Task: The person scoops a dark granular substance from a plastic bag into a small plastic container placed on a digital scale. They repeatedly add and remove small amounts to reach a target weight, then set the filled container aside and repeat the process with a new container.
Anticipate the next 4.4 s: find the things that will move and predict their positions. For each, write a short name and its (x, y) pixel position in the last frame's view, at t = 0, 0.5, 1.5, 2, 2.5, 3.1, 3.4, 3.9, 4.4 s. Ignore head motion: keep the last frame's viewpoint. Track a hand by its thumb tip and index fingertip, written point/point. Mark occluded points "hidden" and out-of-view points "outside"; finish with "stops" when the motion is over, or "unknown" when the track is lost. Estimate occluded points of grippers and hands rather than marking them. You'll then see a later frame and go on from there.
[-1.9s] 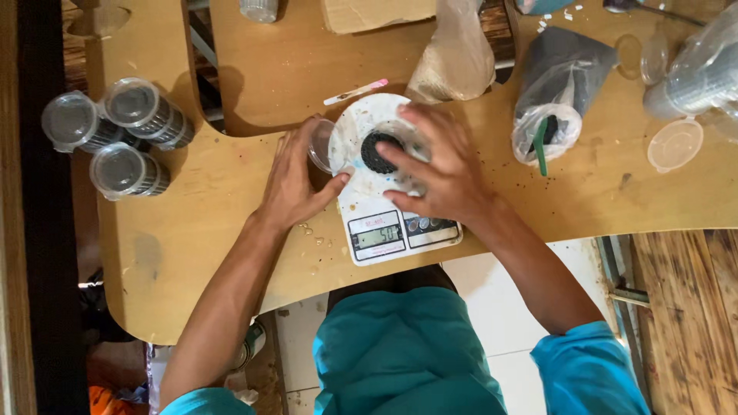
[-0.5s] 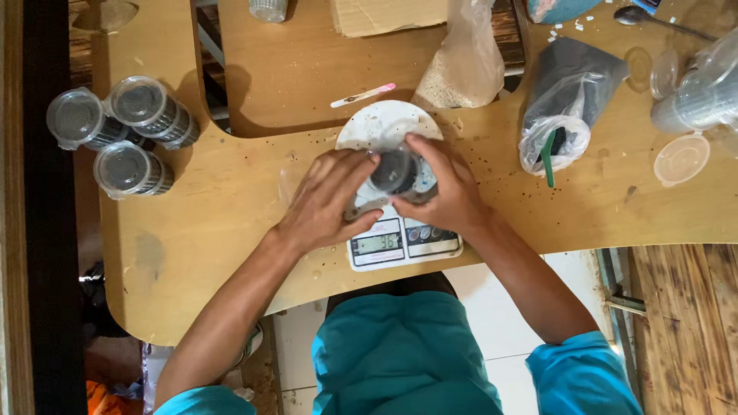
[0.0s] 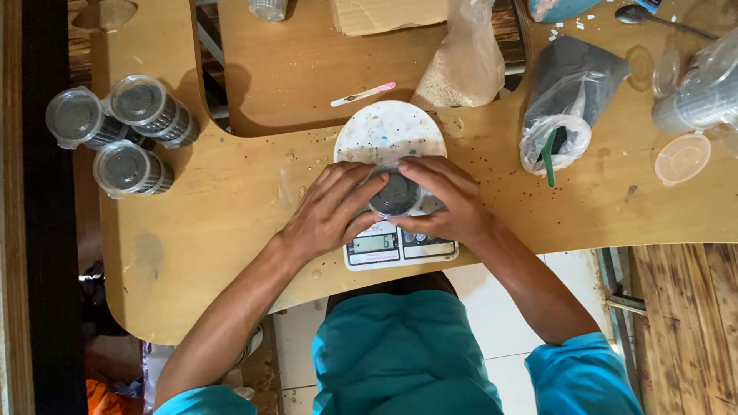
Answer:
clear plastic cup with hinged lid: (394, 193) (402, 207) (398, 204) (394, 202) (400, 206) (399, 203) stops
left hand: (379, 217)/(388, 179) (387, 234)/(394, 192) (385, 233)/(393, 190) (379, 224)/(390, 186) (381, 231)/(390, 192) (392, 230)/(387, 178) (391, 229)/(388, 180) (387, 222)/(391, 184) (386, 224)/(391, 194)
right hand: (389, 214)/(401, 167) (388, 236)/(400, 173) (392, 239)/(403, 181) (398, 230)/(400, 190) (391, 235)/(403, 180) (393, 225)/(402, 177) (394, 224)/(402, 176) (396, 224)/(402, 168) (398, 238)/(400, 191)

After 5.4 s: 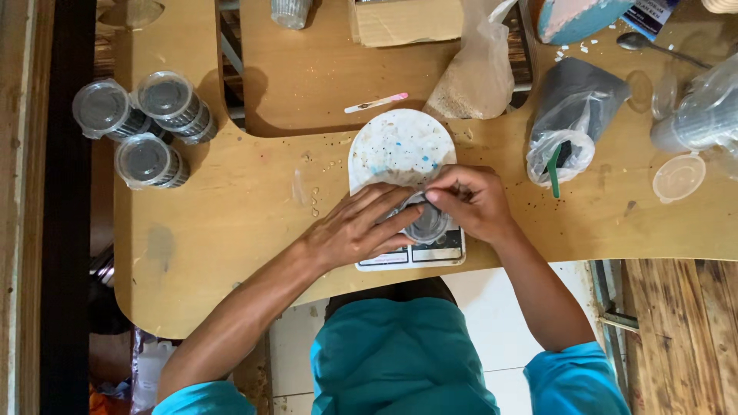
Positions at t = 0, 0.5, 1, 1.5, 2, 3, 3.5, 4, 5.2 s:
clear plastic cup with hinged lid: (423, 219) (404, 188) (211, 136) (147, 141) (148, 146) (136, 153) (124, 158) stops
left hand: (413, 241)/(421, 212) (384, 215)/(387, 185) (205, 169)/(168, 139) (136, 159)/(101, 142) (166, 164)/(92, 149) (161, 163)/(74, 146) (141, 186)/(61, 169) (325, 237)/(324, 217) (326, 207)/(329, 200)
right hand: (428, 195)/(427, 195) (445, 178)/(437, 176) (439, 182)/(432, 184) (448, 174)/(445, 191) (446, 173)/(438, 180) (445, 173)/(442, 187) (455, 165)/(445, 174) (629, 133)/(632, 144) outside

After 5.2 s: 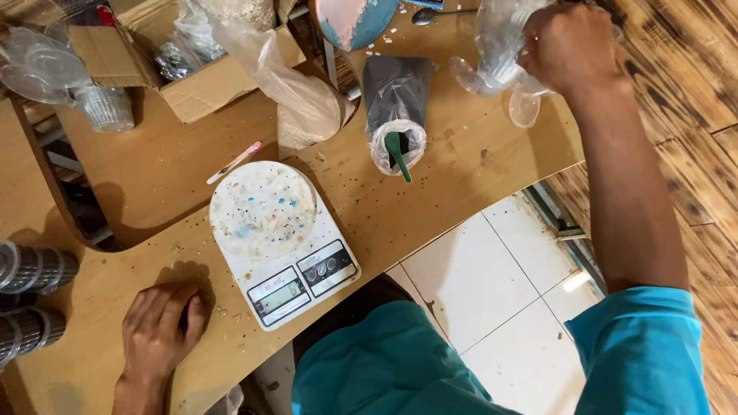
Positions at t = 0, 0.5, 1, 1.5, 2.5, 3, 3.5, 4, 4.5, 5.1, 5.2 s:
clear plastic cup with hinged lid: hidden (551, 19) (359, 108) (234, 254) (246, 210) (245, 215) stops
left hand: (194, 296)/(195, 288) (191, 296)/(193, 292) (153, 284)/(158, 278) (217, 213)/(215, 198) (178, 201)/(172, 191) (188, 205)/(182, 201) (189, 205)/(185, 205) stops
right hand: (534, 53)/(529, 43) (556, 20)/(543, 17) (340, 166)/(338, 171) (254, 255)/(246, 264) (382, 166)/(398, 151) (398, 159)/(402, 159) (405, 152)/(407, 160) (390, 153)/(390, 145) (392, 155)/(391, 154) (388, 160)/(386, 159) (389, 161)/(385, 159)

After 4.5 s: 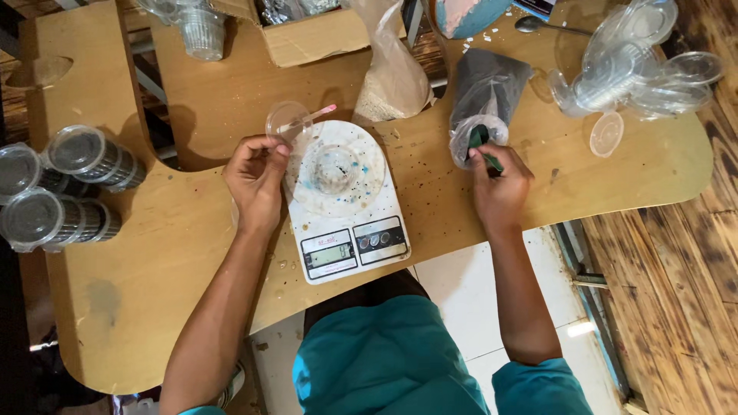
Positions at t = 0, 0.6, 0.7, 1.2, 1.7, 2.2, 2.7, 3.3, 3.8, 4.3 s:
green plastic spoon: (485, 153) (485, 157) (486, 157) (496, 168) (381, 190) (366, 187) (518, 163) (489, 152) stops
left hand: (285, 145)/(281, 143) (285, 145)/(280, 145) (286, 146)/(281, 144) (288, 146)/(283, 144) (289, 150)/(284, 146) (293, 151)/(286, 146) (275, 146)/(276, 140) (255, 147)/(282, 145) (260, 148)/(287, 148) (263, 148)/(288, 150)
right hand: (477, 150)/(478, 148) (474, 153)/(475, 151) (475, 154)/(474, 150) (489, 167)/(488, 167) (375, 191)/(373, 186) (365, 190)/(352, 189) (516, 158)/(512, 165) (480, 150)/(475, 144) (478, 148)/(474, 145) (480, 151)/(483, 151)

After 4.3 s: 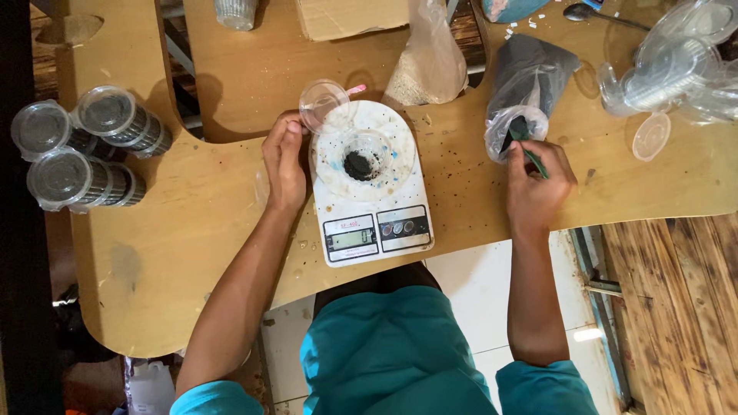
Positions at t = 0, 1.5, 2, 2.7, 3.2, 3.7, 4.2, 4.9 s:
green plastic spoon: (528, 150) (368, 185) (390, 176) (565, 159) (539, 149) (534, 149) stops
left hand: (295, 122)/(319, 126) (301, 127)/(313, 110) (303, 128)/(315, 113) (303, 128)/(317, 117) (305, 125)/(322, 124) stops
right hand: (517, 143)/(521, 143) (382, 176)/(373, 176) (400, 172)/(391, 167) (556, 149)/(551, 143) (519, 147)/(513, 145) (515, 140)/(515, 132) (511, 140)/(509, 131) (512, 135)/(509, 124)

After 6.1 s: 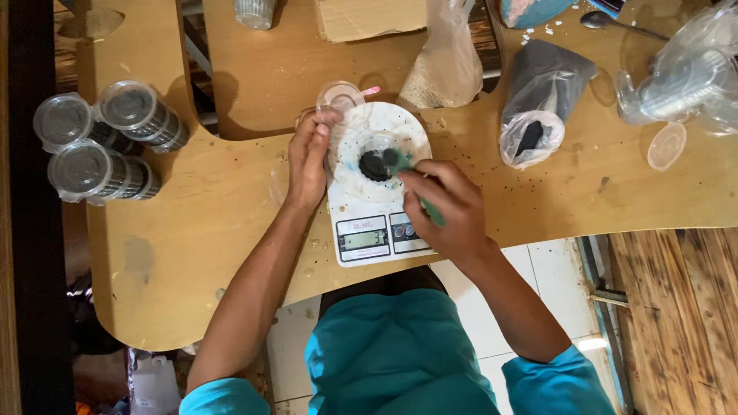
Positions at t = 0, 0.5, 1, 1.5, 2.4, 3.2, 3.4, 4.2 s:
green plastic spoon: (414, 186) (465, 164) (558, 134) (566, 132) stops
plastic bag of dark granules: (541, 101) (541, 101) (541, 101) (550, 92) (541, 111) (538, 114) (542, 114) (534, 116)
left hand: (320, 127)/(341, 122) (320, 126)/(339, 116) (482, 174)/(483, 150) (533, 141)/(512, 108) (500, 119)/(513, 116) (505, 120)/(516, 125) (523, 131)/(519, 113) (500, 143)/(499, 140)
right hand: (413, 183)/(401, 175) (451, 171)/(444, 162) (525, 163)/(521, 139) (537, 138)/(566, 114) (561, 134)/(550, 128) (566, 132)/(564, 122) (564, 137)/(569, 124) (555, 132)/(559, 122)

